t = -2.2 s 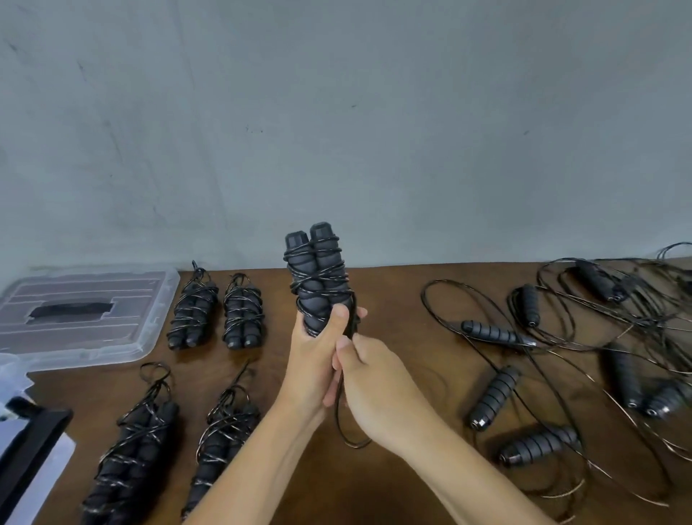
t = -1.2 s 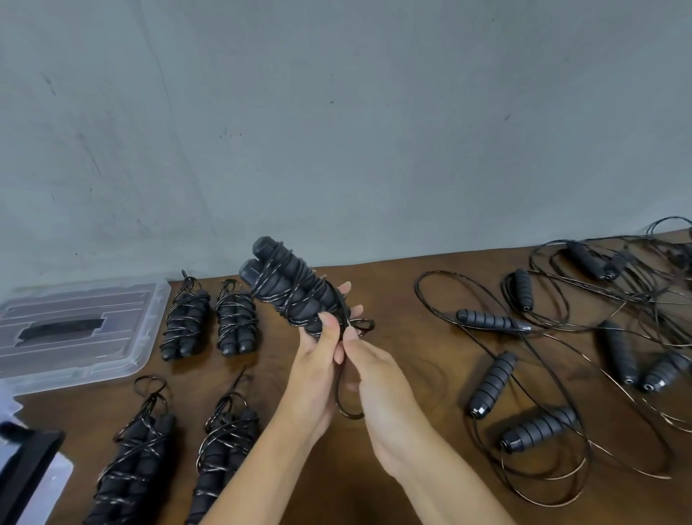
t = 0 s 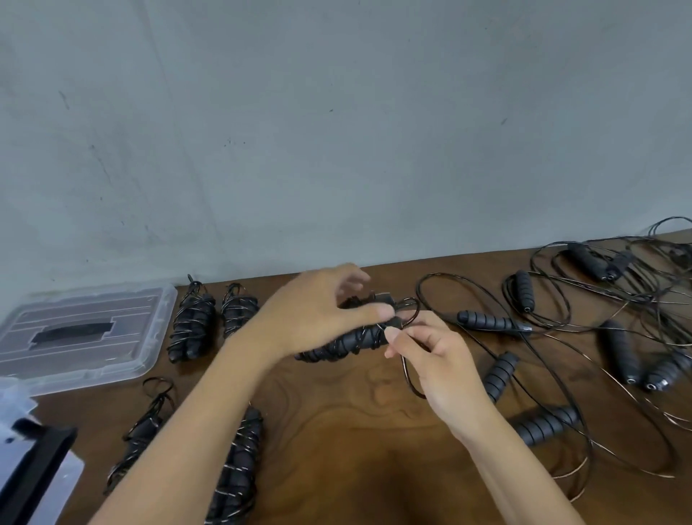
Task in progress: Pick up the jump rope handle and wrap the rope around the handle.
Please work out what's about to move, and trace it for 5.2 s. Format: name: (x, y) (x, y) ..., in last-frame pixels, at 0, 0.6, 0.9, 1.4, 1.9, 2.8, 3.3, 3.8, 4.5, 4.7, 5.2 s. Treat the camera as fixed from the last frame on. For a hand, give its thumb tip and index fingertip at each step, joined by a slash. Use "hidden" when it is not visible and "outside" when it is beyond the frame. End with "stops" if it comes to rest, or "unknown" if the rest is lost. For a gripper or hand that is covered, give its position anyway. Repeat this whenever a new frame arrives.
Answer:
black jump rope with foam handles: (346, 338) (363, 356) (367, 358) (366, 361) (367, 382) (370, 360) (376, 350) (377, 350) (372, 365) (376, 374) (378, 385)
left hand: (392, 309)/(376, 282) (390, 298)/(385, 317) (394, 307)/(387, 325) (381, 300)/(382, 312) (383, 313)/(383, 338) (387, 329)/(374, 330) (393, 337)/(380, 330) (394, 340)/(379, 337) (394, 359)/(367, 361) (397, 374)/(375, 369) (400, 385)/(383, 373)
right hand: (387, 331)/(384, 359) (398, 327)/(406, 364) (401, 329)/(410, 361) (437, 319)/(419, 295) (434, 317)/(420, 285) (404, 331)/(407, 329) (408, 333)/(407, 334) (399, 324)/(402, 320) (390, 340)/(372, 314) (390, 353)/(383, 358) (388, 352)/(380, 350)

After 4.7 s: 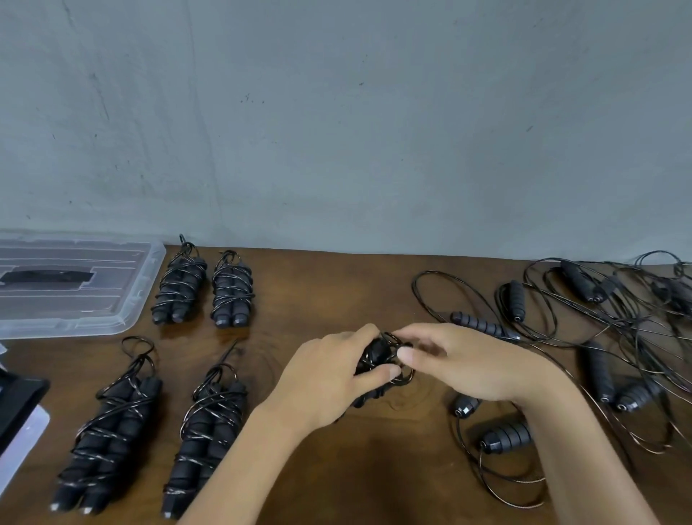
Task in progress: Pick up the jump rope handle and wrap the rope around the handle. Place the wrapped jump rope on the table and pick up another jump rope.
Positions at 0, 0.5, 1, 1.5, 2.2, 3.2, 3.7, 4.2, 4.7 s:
black jump rope with foam handles: (377, 364) (376, 374) (350, 373) (293, 319) (291, 305) (294, 300) stops
black jump rope with foam handles: (490, 427) (490, 427) (490, 427) (490, 427) (490, 427) (490, 427) (609, 399) (650, 358) outside
left hand: (398, 367)/(374, 358) (399, 377)/(381, 364) (380, 332)/(362, 342) (306, 268)/(291, 282) (301, 273)/(269, 272) (522, 440)/(501, 405) (504, 440)/(491, 417) (527, 386)/(513, 376) (581, 289)/(595, 291)
right hand: (395, 345)/(384, 349) (390, 343)/(381, 340) (413, 302)/(404, 292) (371, 315)/(360, 307) (382, 315)/(373, 308) (522, 369)/(510, 367) (528, 389)/(528, 397) (560, 338)/(534, 345) (638, 265)/(611, 264)

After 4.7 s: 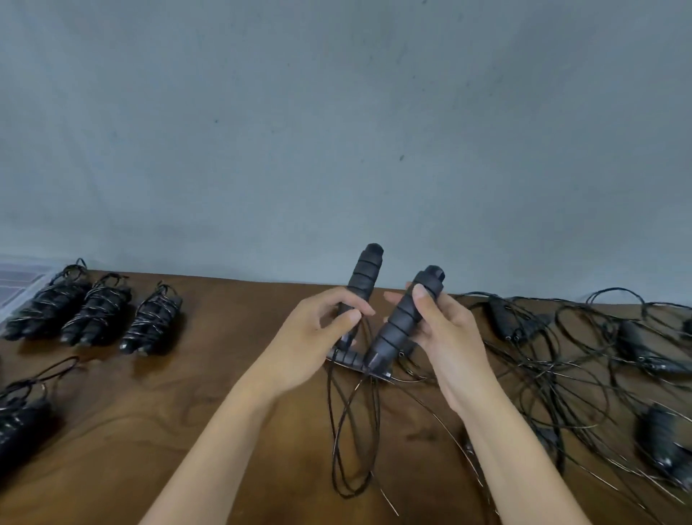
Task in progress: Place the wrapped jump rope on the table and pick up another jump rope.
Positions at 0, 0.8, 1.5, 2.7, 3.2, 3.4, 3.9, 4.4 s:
black jump rope with foam handles: (382, 314) (399, 286) (398, 278) (386, 288) (272, 247) (242, 238) (232, 277) (187, 266)
left hand: (356, 313)/(369, 315) (388, 295)/(383, 266) (390, 289)/(380, 255) (421, 325)/(431, 330) (298, 258)/(310, 273) (264, 250)/(273, 266) (241, 303)/(244, 318) (190, 293)/(199, 307)
right hand: (416, 287)/(401, 287) (417, 254)/(403, 254) (394, 249)/(394, 245) (375, 262)/(379, 257) (292, 355)/(278, 378) (296, 335)/(294, 363) (277, 299)/(297, 306) (249, 282)/(246, 289)

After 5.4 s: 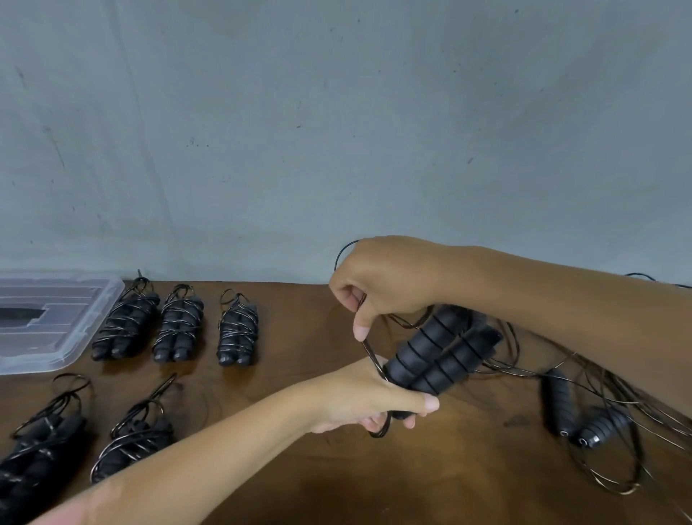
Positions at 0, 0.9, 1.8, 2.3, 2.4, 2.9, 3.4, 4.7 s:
black jump rope with foam handles: (438, 355) (327, 286) (338, 294) (378, 315) (394, 322) (402, 325) (342, 296) (355, 345)
left hand: (434, 406)/(424, 412) (357, 311)/(354, 316) (351, 306)/(349, 322) (397, 331)/(367, 352) (401, 344)/(371, 356) (391, 357)/(371, 366) (351, 304)/(365, 322) (375, 367)/(341, 358)
right hand: (352, 339)/(358, 311) (377, 328)/(372, 326) (366, 321)/(353, 310) (358, 280)/(355, 286) (357, 282)/(362, 279) (377, 296)/(374, 301) (376, 315)/(366, 333) (378, 317)/(366, 321)

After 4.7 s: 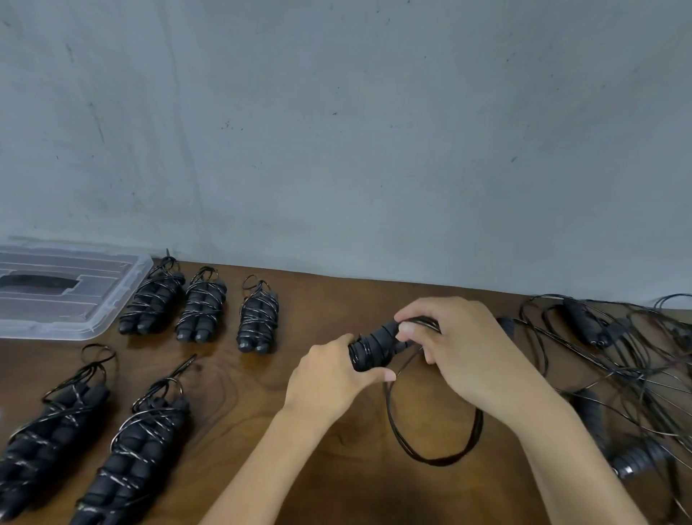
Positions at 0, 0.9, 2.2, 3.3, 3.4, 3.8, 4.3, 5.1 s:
black jump rope with foam handles: (378, 345) (378, 319) (399, 337) (361, 302) (357, 298) (338, 308) (391, 330) (432, 350)
left hand: (397, 370)/(362, 356) (385, 342)/(381, 354) (403, 354)/(385, 393) (371, 313)/(373, 332) (370, 307)/(369, 327) (352, 316)/(352, 337) (396, 350)/(377, 378) (420, 378)/(384, 362)
right hand: (407, 319)/(394, 322) (410, 311)/(424, 331) (390, 248)/(387, 262) (417, 276)/(422, 295) (425, 268)/(428, 284) (460, 257)/(448, 259) (452, 230)/(432, 236) (414, 302)/(404, 306)

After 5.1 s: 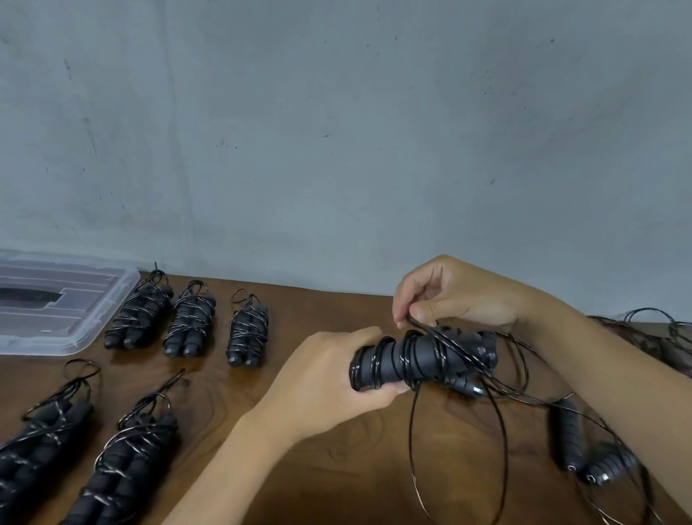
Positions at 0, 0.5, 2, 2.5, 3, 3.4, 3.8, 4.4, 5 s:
black jump rope with foam handles: (419, 360) (420, 371) (334, 304) (332, 313) (341, 316) (346, 322) (351, 328) (370, 332) (415, 345)
left hand: (409, 387)/(375, 373) (397, 393)/(389, 339) (356, 318)/(342, 318) (361, 324)/(369, 332) (383, 352)/(390, 358) unknown
right hand: (403, 315)/(394, 319) (404, 329)/(395, 332) (356, 385)/(342, 359) (360, 458)/(361, 374) (362, 464)/(356, 391) unknown

